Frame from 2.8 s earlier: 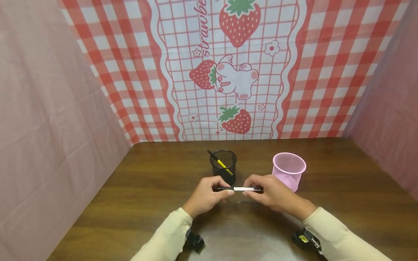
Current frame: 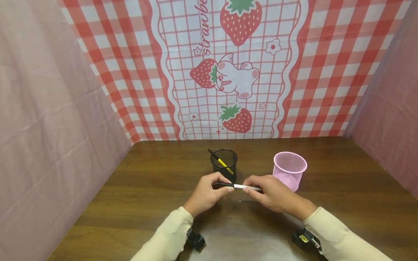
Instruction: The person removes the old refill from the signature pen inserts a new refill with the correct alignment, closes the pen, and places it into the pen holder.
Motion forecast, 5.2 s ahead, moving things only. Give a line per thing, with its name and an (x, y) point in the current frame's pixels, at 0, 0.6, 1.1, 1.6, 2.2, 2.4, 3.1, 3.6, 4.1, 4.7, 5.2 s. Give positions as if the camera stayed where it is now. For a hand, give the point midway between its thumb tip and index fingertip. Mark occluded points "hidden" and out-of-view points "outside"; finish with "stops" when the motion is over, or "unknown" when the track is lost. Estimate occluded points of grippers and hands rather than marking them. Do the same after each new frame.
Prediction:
black and white pen: (238, 186) (237, 185) (237, 185) (237, 184) (236, 184) (235, 183) (232, 180) (229, 178) (225, 178) (223, 177) (223, 175)
left hand: (236, 186) (234, 183) (236, 182) (239, 184) (238, 183) (237, 182) (234, 178) (230, 176) (227, 174) (225, 173) (225, 171)

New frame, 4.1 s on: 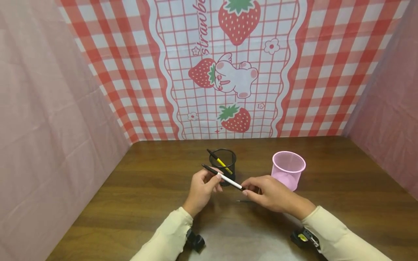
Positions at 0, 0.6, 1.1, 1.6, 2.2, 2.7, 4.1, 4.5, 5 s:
black and white pen: (224, 178) (222, 177) (221, 175) (219, 167) (212, 158) (210, 155) (219, 163) (219, 166) (217, 168)
left hand: (225, 175) (224, 173) (223, 171) (222, 163) (213, 154) (211, 153) (221, 161) stops

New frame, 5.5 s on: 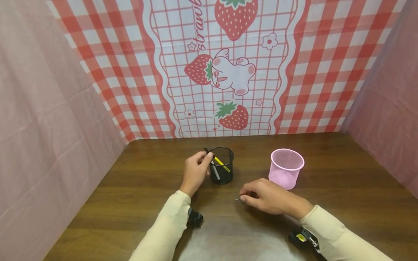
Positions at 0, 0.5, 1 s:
left hand: (216, 156) (213, 154) (210, 149)

